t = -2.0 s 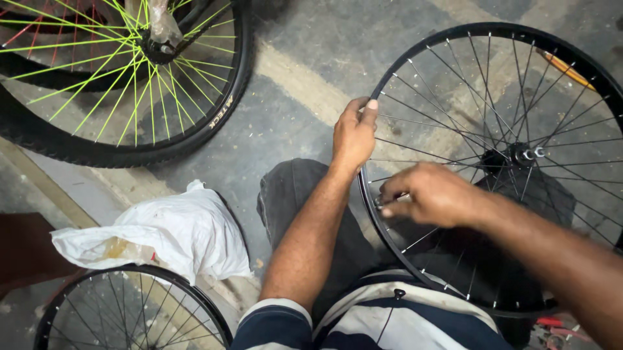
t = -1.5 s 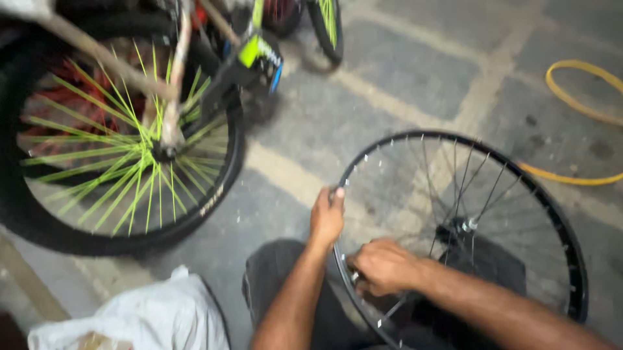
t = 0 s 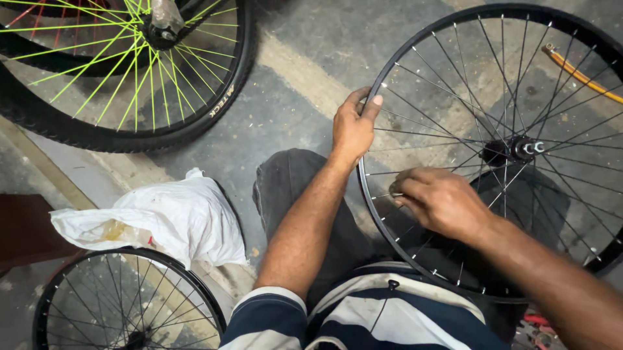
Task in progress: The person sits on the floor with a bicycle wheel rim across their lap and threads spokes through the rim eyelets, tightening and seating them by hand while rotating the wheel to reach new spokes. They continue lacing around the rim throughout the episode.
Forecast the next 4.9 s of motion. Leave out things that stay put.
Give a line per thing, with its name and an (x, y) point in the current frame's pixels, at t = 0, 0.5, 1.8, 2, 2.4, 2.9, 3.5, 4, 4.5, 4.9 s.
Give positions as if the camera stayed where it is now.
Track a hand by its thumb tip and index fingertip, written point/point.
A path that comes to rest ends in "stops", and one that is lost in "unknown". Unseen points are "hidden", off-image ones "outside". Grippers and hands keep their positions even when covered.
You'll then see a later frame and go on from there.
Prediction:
small round metal spoke wrench: (395, 192) hidden (379, 188) (378, 183) hidden hidden hidden (404, 200) (407, 179) (380, 191)
left hand: (379, 99)/(370, 90) (379, 100)/(367, 89) (367, 83)/(373, 85) (368, 79)/(372, 78) (371, 77)/(374, 78) (373, 82)/(374, 86) (373, 91)/(374, 90) (380, 84)/(380, 88) (381, 88)/(380, 85) (364, 80)/(372, 88)
right hand: (399, 205)/(398, 192) (378, 205)/(383, 198) (378, 202)/(378, 189) (373, 203)/(377, 187) (365, 186)/(368, 179) (378, 202)/(372, 190) (402, 204)/(395, 187) (409, 215)/(404, 197) (409, 197)/(407, 180) (380, 195)/(373, 185)

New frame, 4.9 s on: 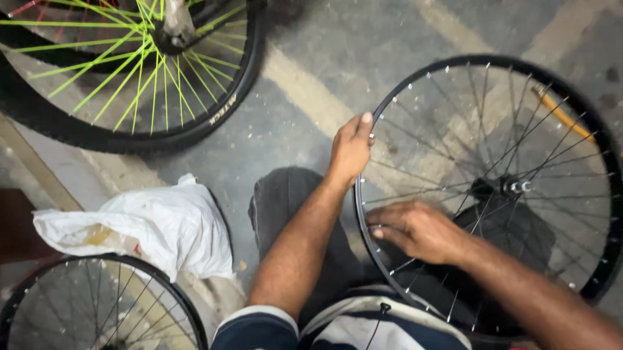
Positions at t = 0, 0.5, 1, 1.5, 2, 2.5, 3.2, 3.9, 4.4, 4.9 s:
small round metal spoke wrench: (375, 228) (374, 221) (375, 223) (376, 224) (372, 227) (372, 227) (373, 229) (381, 231) (388, 234) (383, 217)
left hand: (368, 116)/(374, 124) (368, 115)/(374, 118) (369, 113)/(373, 116) (366, 121)/(366, 119) (365, 118)/(370, 120) (365, 117)/(367, 116) (367, 120)/(370, 119) (370, 118)/(370, 118) (380, 119)/(376, 114) (371, 117)/(374, 119)
right hand: (374, 233)/(369, 221) (378, 237)/(374, 214) (375, 224)/(372, 211) (379, 246)/(374, 227) (381, 232)/(385, 219) (373, 234)/(373, 226) (379, 239)/(383, 225) (376, 231)/(376, 224) (391, 249)/(389, 234) (374, 216)/(373, 205)

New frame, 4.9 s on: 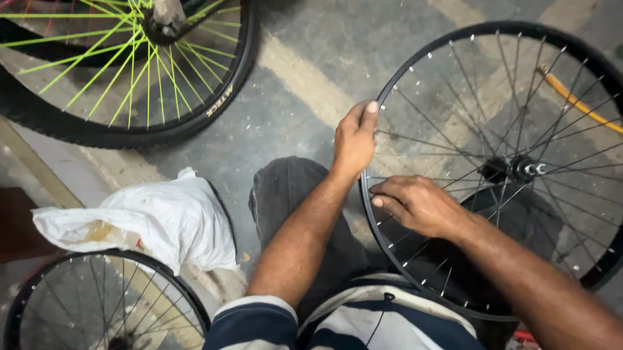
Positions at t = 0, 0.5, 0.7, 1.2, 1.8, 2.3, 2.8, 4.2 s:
black spoked bicycle wheel without tire: (504, 170) (505, 171) (504, 173) (506, 172) (506, 173) (497, 182) (499, 178) (497, 172)
small round metal spoke wrench: (386, 208) (381, 192) (378, 196) hidden hidden (373, 229) hidden (373, 191)
right hand: (378, 207)/(375, 196) (386, 203)/(384, 190) (375, 215)/(371, 198) (384, 205)/(387, 193) (379, 204)/(382, 196) (383, 240)/(376, 224) (391, 247)/(374, 226) (373, 204)/(371, 183)

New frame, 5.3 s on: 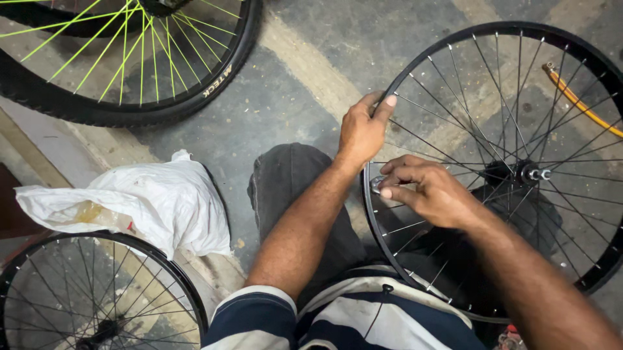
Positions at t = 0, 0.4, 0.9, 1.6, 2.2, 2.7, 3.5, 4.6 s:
small round metal spoke wrench: (378, 184) (378, 188) (377, 184) (380, 185) (382, 186) (384, 186) (378, 187) (409, 195)
right hand: (386, 195)/(385, 189) (380, 201)/(379, 176) (385, 201)/(391, 192) (378, 193)/(378, 184) (380, 208)/(382, 190) (383, 204)/(384, 184) (389, 199)/(392, 183) (412, 213)/(415, 200)

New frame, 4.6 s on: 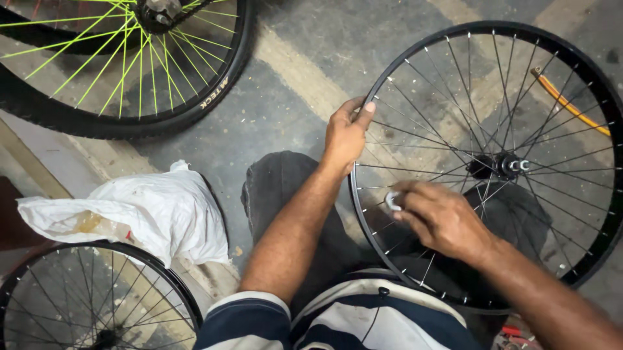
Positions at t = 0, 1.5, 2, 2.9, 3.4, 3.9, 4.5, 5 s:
black spoked bicycle wheel without tire: (491, 166) (491, 166) (492, 166) (491, 168) (491, 169) (488, 166) (490, 168) (510, 118)
small round metal spoke wrench: (393, 200) (375, 182) (373, 182) (363, 190) (364, 189) (364, 188) hidden hidden
left hand: (372, 106)/(370, 100) (359, 95)/(370, 100) (362, 95)/(371, 99) (369, 100)/(367, 97) (367, 102)/(364, 97) (366, 101)/(361, 98) (370, 103)/(363, 97) outside
right hand: (396, 218)/(398, 205) (377, 187)/(370, 171) (370, 203)/(364, 175) (372, 203)/(370, 182) (367, 194)/(369, 185) (369, 204)/(381, 192) (375, 189)/(366, 173) (393, 167)/(399, 156)

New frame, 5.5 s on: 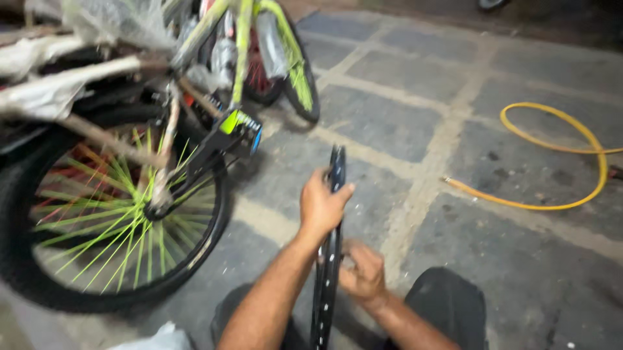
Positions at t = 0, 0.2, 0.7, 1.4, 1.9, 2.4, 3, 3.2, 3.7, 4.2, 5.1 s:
black spoked bicycle wheel without tire: (331, 253) (355, 250) (367, 260) (375, 264) (374, 253) (378, 241) (372, 266) (374, 265) (376, 265) stops
small round metal spoke wrench: hidden (361, 259) (378, 253) (389, 261) (388, 257) (385, 253) (387, 263) (387, 266) (388, 264) (388, 261) (394, 265)
left hand: (352, 186)/(331, 170) (366, 191)/(353, 185) (356, 253)/(367, 248) (375, 260)/(388, 262) (368, 252)/(377, 252) (365, 243)/(377, 245) (349, 239)/(383, 255) (351, 241)/(385, 257) (368, 260)/(386, 263) (366, 258)/(378, 257) (353, 250)/(393, 264)
right hand: (328, 261)/(332, 253) (353, 258)/(355, 248) (369, 250)/(376, 242) (381, 270)/(378, 248) (372, 261)/(370, 243) (366, 246)/(377, 243) (377, 270)/(370, 252) (368, 257)/(384, 260) (384, 269)/(372, 248) (366, 254)/(380, 255) (378, 263)/(384, 257)

